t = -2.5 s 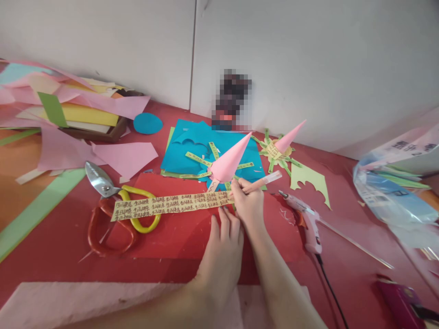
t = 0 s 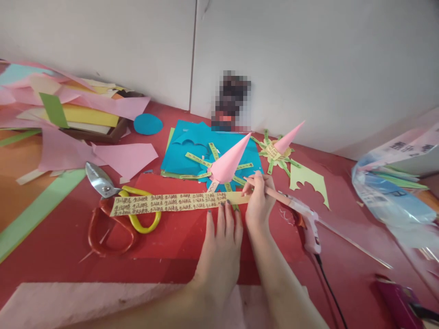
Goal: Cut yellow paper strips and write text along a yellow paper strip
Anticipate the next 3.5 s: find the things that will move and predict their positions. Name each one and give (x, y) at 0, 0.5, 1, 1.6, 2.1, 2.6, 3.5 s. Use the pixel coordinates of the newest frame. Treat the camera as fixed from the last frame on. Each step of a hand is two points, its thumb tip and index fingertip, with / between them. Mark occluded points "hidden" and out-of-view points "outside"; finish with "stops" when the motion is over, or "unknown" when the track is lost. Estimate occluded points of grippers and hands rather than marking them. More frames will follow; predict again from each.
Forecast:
yellow paper strip with writing: (178, 202) (175, 201) (172, 202) (167, 201) (164, 203) stops
pale pink pen: (272, 193) (272, 192) (268, 189) (264, 191) (255, 189) stops
right hand: (260, 173)/(254, 181) (256, 173)/(252, 182) (245, 174)/(245, 182) (236, 175)/(238, 186) (229, 178)/(238, 195) stops

